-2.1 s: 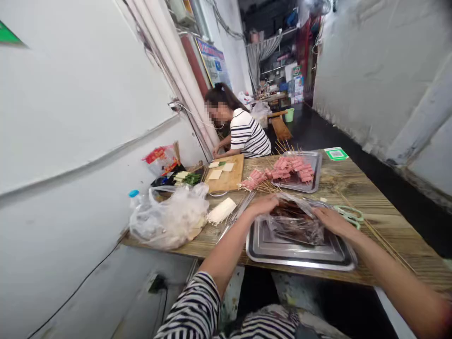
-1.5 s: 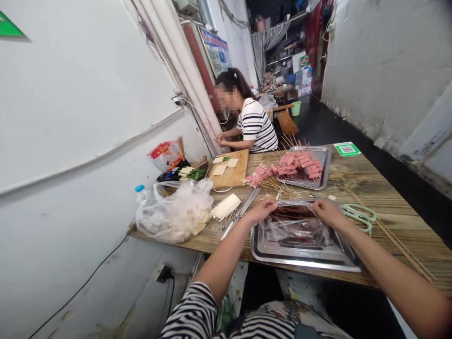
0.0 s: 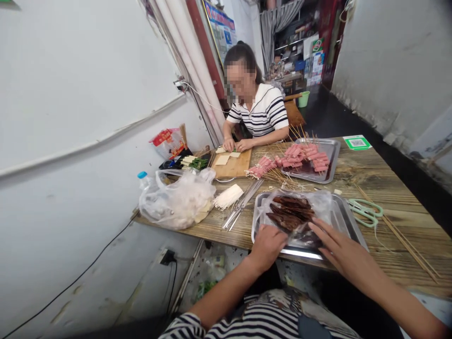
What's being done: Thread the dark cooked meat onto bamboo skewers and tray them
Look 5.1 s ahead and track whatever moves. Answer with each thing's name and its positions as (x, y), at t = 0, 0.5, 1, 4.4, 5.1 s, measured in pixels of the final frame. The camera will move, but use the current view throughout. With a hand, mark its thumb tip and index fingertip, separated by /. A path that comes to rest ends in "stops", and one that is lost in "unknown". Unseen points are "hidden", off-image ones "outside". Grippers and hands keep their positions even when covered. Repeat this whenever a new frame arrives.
left hand: (287, 242)/(287, 238) (286, 247)/(292, 244) (235, 219)/(235, 221) (281, 226)/(285, 222) (284, 225)/(288, 220)
right hand: (324, 245)/(311, 231) (313, 237)/(316, 242) (318, 262)/(312, 253) unknown

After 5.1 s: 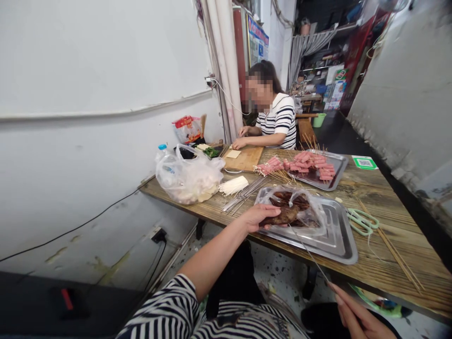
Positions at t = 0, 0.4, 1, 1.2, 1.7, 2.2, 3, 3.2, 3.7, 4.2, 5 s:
flat piece of dark meat: (282, 217) (286, 217) (284, 217) (285, 218) (285, 219) (286, 218) (286, 219) (286, 220) (287, 220) (285, 219) (290, 226)
flat metal skewer: hidden (310, 259) (311, 250) (310, 250) (311, 251) (313, 253) (312, 252) (312, 252) stops
left hand: (284, 212)/(288, 211) (288, 214)/(291, 213) (286, 214)/(289, 214) (286, 216)/(289, 215) (286, 217)/(288, 215) (287, 216)/(288, 215) (288, 218)/(288, 215) (289, 218)/(289, 216) (290, 219)/(291, 217) (287, 217)/(287, 216) (293, 225)/(290, 223)

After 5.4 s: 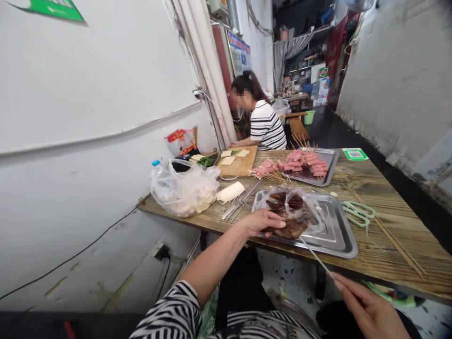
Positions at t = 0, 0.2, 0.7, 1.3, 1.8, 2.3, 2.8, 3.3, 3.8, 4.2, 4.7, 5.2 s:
flat metal skewer: (315, 254) (315, 254) (311, 252) (308, 253) (312, 256) (318, 257) (325, 258) (329, 258) (326, 260) (325, 260) (329, 260) (331, 260)
left hand: (289, 226)/(287, 225) (289, 227)/(286, 225) (290, 227)/(286, 225) (287, 227)/(285, 227) (289, 235)/(294, 234) (297, 233)/(294, 231) (291, 231)/(288, 230) (286, 227)/(292, 230) (292, 231)/(297, 235) (293, 233)/(295, 234) (295, 232)/(295, 229) (299, 234)/(297, 229)
right hand: (336, 287)/(325, 275) (336, 287)/(326, 275) (326, 278)/(318, 267) (320, 277)/(313, 269) (328, 281)/(319, 271) (337, 283)/(327, 271) (349, 288)/(338, 275) (357, 293)/(345, 279) (353, 293)/(341, 280) (351, 292)/(338, 277) (354, 292)/(343, 278) (358, 294)/(345, 280)

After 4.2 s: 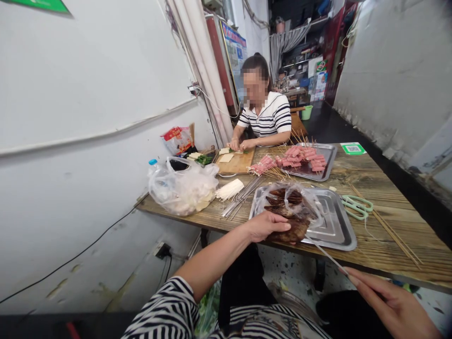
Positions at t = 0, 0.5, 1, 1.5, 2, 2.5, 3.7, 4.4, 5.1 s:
flat piece of dark meat: (291, 230) (295, 228) (295, 228) (296, 226) (297, 224) (297, 224) (297, 224) (294, 218) (293, 216)
flat metal skewer: (326, 253) (329, 253) (331, 253) (330, 251) (327, 246) (324, 245) (328, 245) (334, 250) (337, 251)
left hand: (294, 228)/(296, 229) (296, 227)/(296, 224) (299, 229)/(297, 224) (298, 227)/(297, 222) (299, 225)/(299, 221) (299, 222)/(298, 219) (303, 226)/(302, 226) (297, 212)/(298, 219) (297, 211)/(297, 218)
right hand: (351, 283)/(339, 270) (354, 284)/(343, 270) (358, 285)/(345, 272) (357, 279)/(345, 266) (348, 273)/(336, 263) (338, 266)/(329, 256) (348, 269)/(336, 258) (361, 277)/(346, 267) (360, 280)/(349, 269)

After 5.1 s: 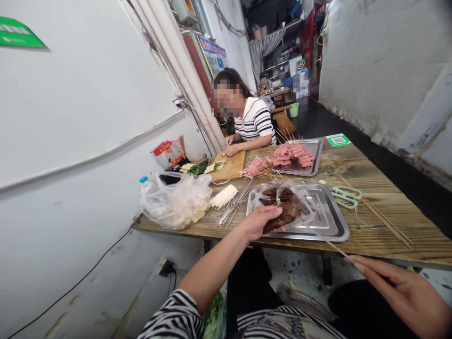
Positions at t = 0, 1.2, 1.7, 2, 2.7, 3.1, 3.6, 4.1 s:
flat piece of dark meat: (283, 215) (291, 220) (290, 220) (288, 218) (286, 219) stops
flat metal skewer: (331, 244) (323, 245) (320, 244) (316, 242) (310, 242) (306, 238) stops
right hand: (354, 270)/(344, 260) (343, 271)/(333, 260) (336, 267)/(328, 258) (330, 263)/(321, 254) (323, 263)/(316, 253) (319, 259)/(312, 251) (315, 259)/(308, 254) (316, 259)/(310, 251)

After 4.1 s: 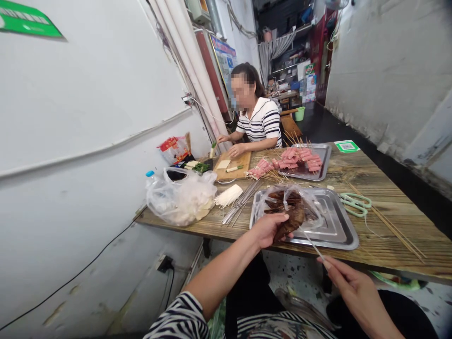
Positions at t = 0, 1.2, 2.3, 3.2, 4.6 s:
left hand: (291, 217)/(293, 219) (289, 217)/(289, 210) (291, 218)/(289, 212) (286, 212)/(286, 208) (294, 220)/(293, 215)
right hand: (323, 266)/(316, 257) (318, 259)/(312, 253) (323, 259)/(316, 251) (334, 268)/(326, 259) (332, 268)/(324, 260)

